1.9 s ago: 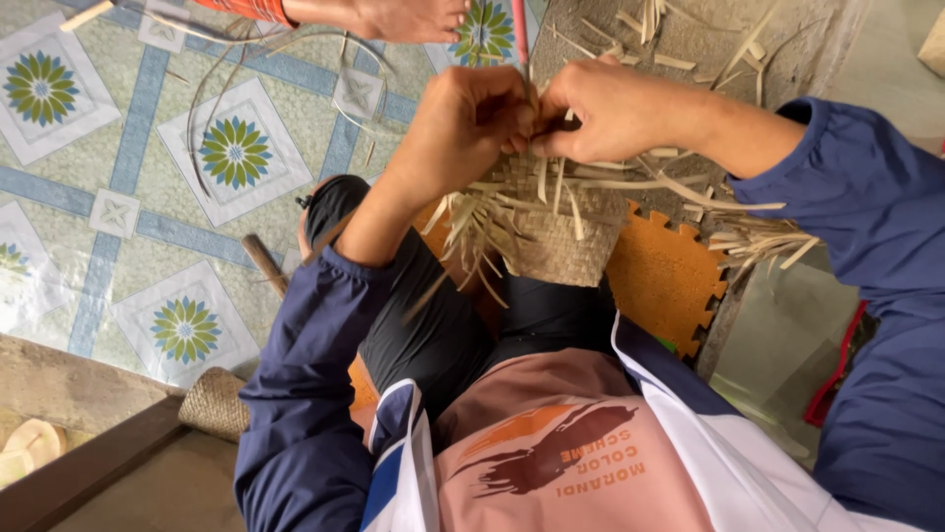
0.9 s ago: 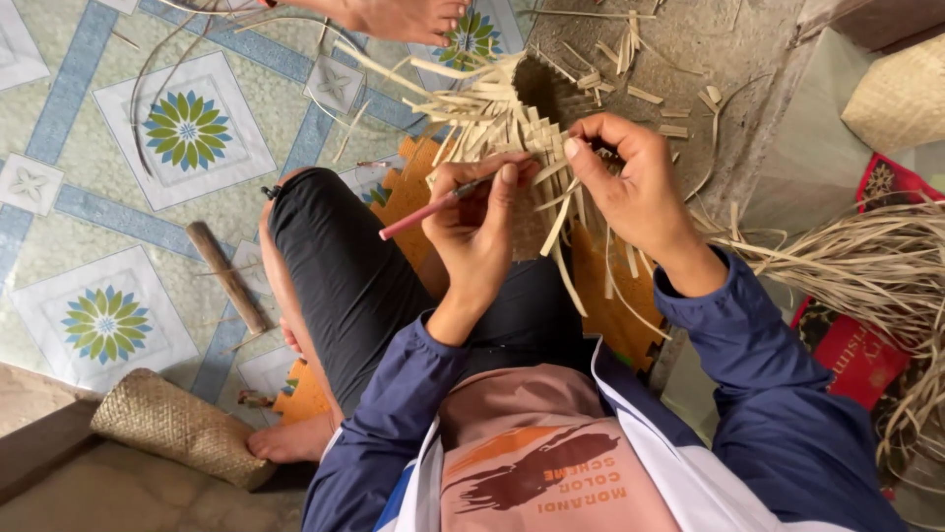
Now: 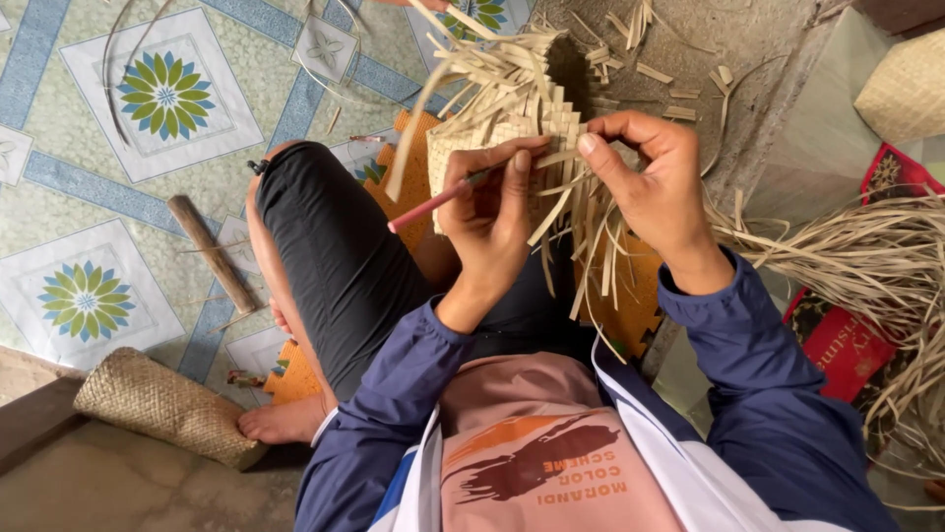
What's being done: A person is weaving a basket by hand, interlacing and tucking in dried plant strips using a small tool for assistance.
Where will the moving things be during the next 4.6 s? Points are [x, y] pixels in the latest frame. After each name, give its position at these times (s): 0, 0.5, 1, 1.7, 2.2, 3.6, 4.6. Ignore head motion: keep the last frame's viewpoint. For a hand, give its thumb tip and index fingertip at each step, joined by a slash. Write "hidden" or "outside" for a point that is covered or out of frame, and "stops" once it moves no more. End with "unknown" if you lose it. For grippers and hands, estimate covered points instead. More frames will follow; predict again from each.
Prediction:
partly woven straw basket: [505, 130] [504, 123] [497, 120] [503, 131] [493, 145] [462, 177] [466, 189]
small pink-handled tool: [450, 194] [444, 137] [437, 140] [464, 207] [449, 368] hidden hidden
left hand: [527, 150]/[520, 155] [520, 142]/[513, 138] [516, 144]/[508, 140] [526, 187]/[525, 176] [387, 497]/[537, 311] [503, 258]/[516, 242] [524, 269]/[518, 249]
right hand: [580, 141]/[579, 136] [576, 152]/[571, 150] [568, 150]/[571, 151] [594, 133]/[585, 132] [562, 160]/[560, 136] [535, 195]/[538, 212] [537, 212]/[543, 230]

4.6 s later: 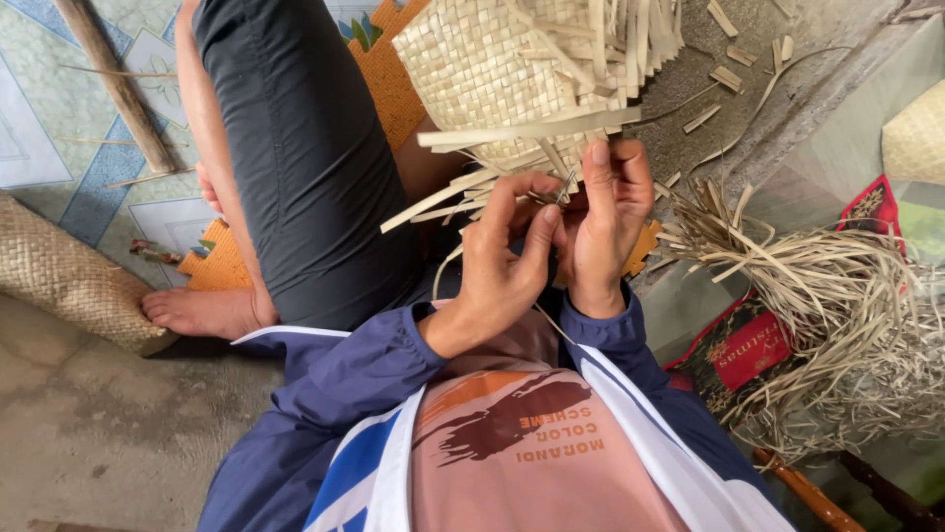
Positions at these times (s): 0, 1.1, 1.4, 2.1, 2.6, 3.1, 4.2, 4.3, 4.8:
partly woven straw basket: [517, 77] [508, 78] [514, 74] [511, 73] [461, 122] [464, 128] stops
small pink-handled tool: hidden hidden hidden hidden [328, 273] [342, 276] [356, 276] stops
left hand: [552, 207]/[557, 182] [547, 203]/[554, 185] [544, 203]/[546, 184] [540, 202]/[536, 182] [429, 236]/[444, 200] [436, 226]/[448, 208] [437, 213]/[451, 208] [436, 212]/[451, 208] [430, 221]/[457, 204]
right hand: [593, 143]/[588, 168] [587, 147]/[576, 172] [589, 151]/[578, 173] [574, 125]/[570, 155] [502, 194]/[496, 199] [502, 202]/[514, 244] [506, 206]/[506, 225] stops

